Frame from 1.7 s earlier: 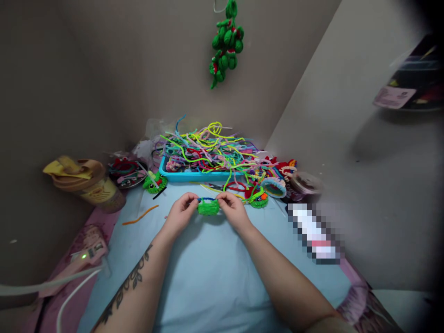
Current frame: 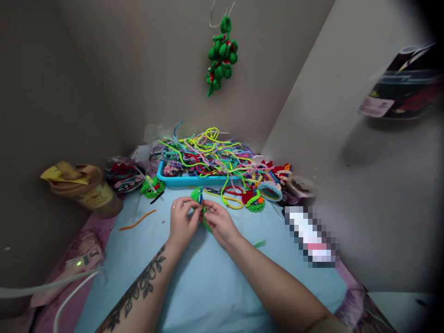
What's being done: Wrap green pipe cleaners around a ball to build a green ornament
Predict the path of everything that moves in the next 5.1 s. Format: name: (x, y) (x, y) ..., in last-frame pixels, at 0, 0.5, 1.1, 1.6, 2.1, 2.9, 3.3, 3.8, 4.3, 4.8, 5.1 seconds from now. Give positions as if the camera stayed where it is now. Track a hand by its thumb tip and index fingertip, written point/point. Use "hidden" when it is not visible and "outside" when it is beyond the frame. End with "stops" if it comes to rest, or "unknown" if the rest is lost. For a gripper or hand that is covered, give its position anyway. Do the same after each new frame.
green pipe cleaner ornament with blue ring: (198, 197) (203, 207) (206, 214) (205, 214) (207, 211) (201, 203) (203, 206) (203, 207) (205, 212) (205, 211) (206, 205)
left hand: (198, 207)/(199, 206) (200, 210)/(203, 210) (203, 215)/(204, 209) (203, 213)/(204, 211) (204, 216)/(206, 210) (204, 213)/(205, 213) (204, 214)/(204, 215) (205, 214)/(205, 214) (203, 212)/(205, 210) (205, 212)/(208, 210) (209, 212)/(213, 211)
right hand: (205, 212)/(205, 202) (211, 209)/(207, 208) (210, 211)/(206, 212) (211, 216)/(203, 213) (214, 213)/(205, 213) (215, 207)/(209, 207) (212, 212)/(205, 211) (211, 212)/(204, 213) (209, 213)/(208, 208) (210, 210)/(209, 210) (214, 207)/(212, 208)

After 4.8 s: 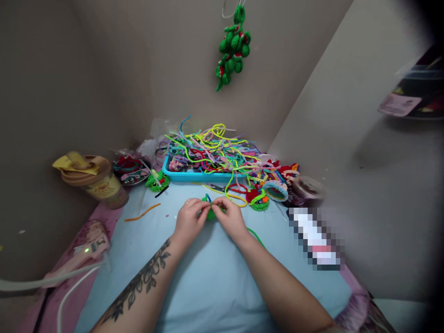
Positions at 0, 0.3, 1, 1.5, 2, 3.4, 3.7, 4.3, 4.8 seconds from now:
left hand: (209, 208)/(211, 206) (212, 208)/(216, 207) (210, 207)/(211, 203) (209, 205)/(211, 204) (208, 208)/(211, 203) (211, 208)/(212, 208) (213, 212)/(214, 210) (215, 215)/(215, 216) (212, 214)/(212, 217)
right hand: (214, 206)/(212, 206) (218, 204)/(216, 204) (215, 207)/(209, 208) (211, 207)/(209, 208) (214, 207)/(212, 209) (217, 205)/(214, 208) (215, 208)/(214, 212) (214, 210)/(215, 215) (214, 211)/(213, 216)

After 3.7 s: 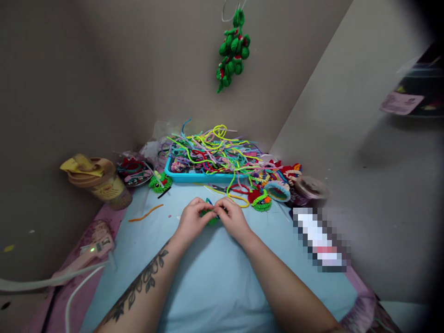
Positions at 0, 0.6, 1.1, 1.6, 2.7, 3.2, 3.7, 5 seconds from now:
green pipe cleaner ornament with blue ring: (212, 214) (215, 206) (213, 202) (209, 210) (209, 209) (208, 206) (209, 210) (213, 206)
left hand: (215, 212)/(215, 210) (217, 216)/(217, 217) (214, 215)/(214, 217) (216, 216)/(217, 215) (209, 211)/(210, 207) (198, 204)/(202, 199) (207, 217)/(210, 214) (212, 208)/(209, 208)
right hand: (217, 208)/(215, 212) (215, 210)/(217, 216) (216, 211)/(215, 216) (217, 213)/(213, 216) (216, 210)/(213, 212) (221, 208)/(215, 208) (221, 206)/(218, 207) (214, 214)/(206, 214)

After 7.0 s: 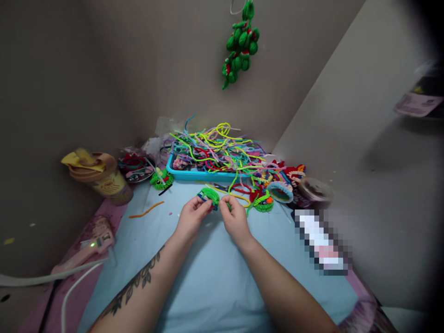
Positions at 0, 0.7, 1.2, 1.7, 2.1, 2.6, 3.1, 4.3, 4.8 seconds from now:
green pipe cleaner ornament with blue ring: (210, 197) (213, 199) (214, 206) (213, 203) (209, 198) (215, 204) (214, 199) (215, 209) (216, 219)
left hand: (213, 202)/(210, 204) (216, 205)/(212, 196) (212, 205)/(215, 203) (210, 203)/(211, 202) (209, 203)/(213, 202) (211, 204)/(213, 203) (213, 208)/(213, 203) (215, 208)/(213, 208) (216, 212)/(212, 217)
right hand: (221, 202)/(220, 205) (220, 202)/(220, 205) (222, 201)/(222, 205) (220, 203)/(221, 207) (223, 205)/(220, 203) (221, 205)/(219, 206) (220, 207)/(216, 205) (220, 206)/(221, 203) (221, 211)/(215, 213)

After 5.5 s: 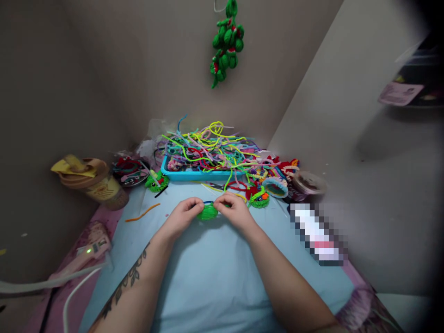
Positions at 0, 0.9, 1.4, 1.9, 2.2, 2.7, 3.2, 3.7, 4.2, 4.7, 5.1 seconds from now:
green pipe cleaner ornament with blue ring: (208, 211) (208, 211) (211, 210) (208, 212) (189, 197) (201, 203) (210, 206) (211, 209) (214, 212) (211, 208) (213, 208)
left hand: (205, 205)/(203, 211) (206, 204)/(205, 208) (210, 208)/(210, 212) (207, 208)/(207, 212) (186, 193)/(186, 195) (198, 199)/(198, 203) (205, 203)/(205, 204) (208, 204)/(204, 207) (211, 207)/(205, 203) (208, 203)/(202, 202) (209, 205)/(203, 198)
right hand: (215, 204)/(214, 206) (214, 207)/(213, 210) (214, 206)/(213, 209) (214, 209)/(213, 206) (234, 193)/(229, 191) (230, 192)/(229, 192) (220, 202)/(220, 202) (216, 205)/(218, 204) (218, 205)/(219, 205) (225, 194)/(226, 193) (222, 195)/(221, 192)

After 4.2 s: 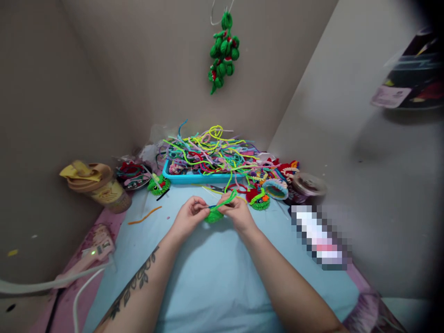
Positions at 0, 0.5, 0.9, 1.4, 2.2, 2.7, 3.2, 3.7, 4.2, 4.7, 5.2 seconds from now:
green pipe cleaner ornament with blue ring: (214, 214) (211, 211) (213, 210) (212, 210) (212, 206) (210, 206) (212, 205) (213, 207) (207, 205) (201, 201) (201, 201)
left hand: (211, 210)/(205, 206) (208, 206)/(202, 204) (209, 207)/(203, 200) (209, 207)/(202, 200) (204, 205)/(200, 199) (202, 202)/(202, 200) (207, 207)/(208, 205) (208, 206)/(207, 201) (203, 203)/(201, 201) (206, 212)/(208, 207) (198, 199)/(194, 196)
right hand: (218, 208)/(219, 208) (224, 197)/(226, 195) (222, 197)/(221, 195) (220, 202)/(221, 194) (225, 196)/(228, 194) (220, 199)/(225, 197) (221, 199)/(223, 195) (227, 197)/(231, 196) (226, 199)/(229, 194) (206, 225)/(197, 227) (199, 257)/(193, 238)

